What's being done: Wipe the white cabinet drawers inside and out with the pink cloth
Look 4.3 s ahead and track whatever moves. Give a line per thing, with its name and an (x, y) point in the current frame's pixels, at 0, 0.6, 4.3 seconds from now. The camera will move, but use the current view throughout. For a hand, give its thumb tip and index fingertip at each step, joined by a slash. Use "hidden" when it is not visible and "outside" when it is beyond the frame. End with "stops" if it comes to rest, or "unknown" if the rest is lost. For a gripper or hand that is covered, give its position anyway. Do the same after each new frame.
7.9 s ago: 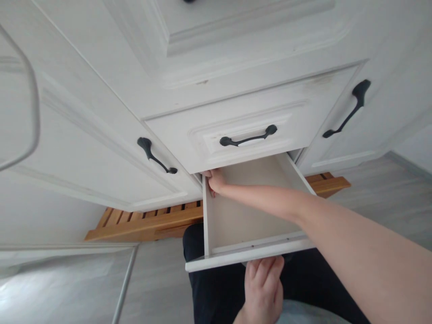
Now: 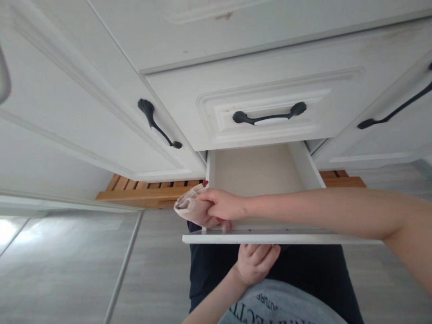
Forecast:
pink cloth: (196, 207) (236, 223) (243, 200)
white drawer with black handle: (263, 191) (262, 191) (262, 201)
right hand: (207, 222)/(189, 220) (242, 226)/(239, 225) (248, 206)/(244, 210)

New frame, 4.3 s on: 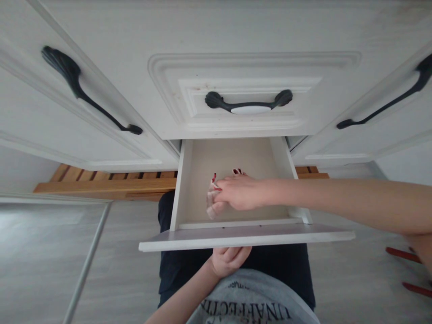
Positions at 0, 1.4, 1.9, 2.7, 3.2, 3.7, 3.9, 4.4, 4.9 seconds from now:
pink cloth: (219, 196) hidden (174, 236) (344, 249) (313, 222) (270, 220) (280, 212) (296, 148) (191, 148)
white drawer with black handle: (240, 196) (236, 194) (234, 197) (232, 200) (237, 192) (237, 171) (235, 159) stops

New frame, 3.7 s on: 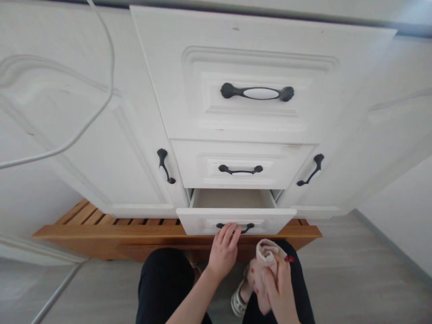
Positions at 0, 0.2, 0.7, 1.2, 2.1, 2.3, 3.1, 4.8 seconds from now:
pink cloth: (266, 268) (274, 259) (275, 198) (202, 195) (242, 204) (260, 207) (218, 207) (272, 205)
white drawer with black handle: (235, 213) (233, 204) stops
left hand: (231, 242)/(240, 229) (230, 225)/(238, 211) (224, 234)/(231, 215) unknown
right hand: (267, 267)/(268, 255) (276, 257)/(279, 248) (259, 198)/(279, 191) (197, 205)/(187, 193) (244, 213)/(229, 211) (261, 212)/(246, 209) (202, 215)/(202, 211) (262, 214)/(260, 213)

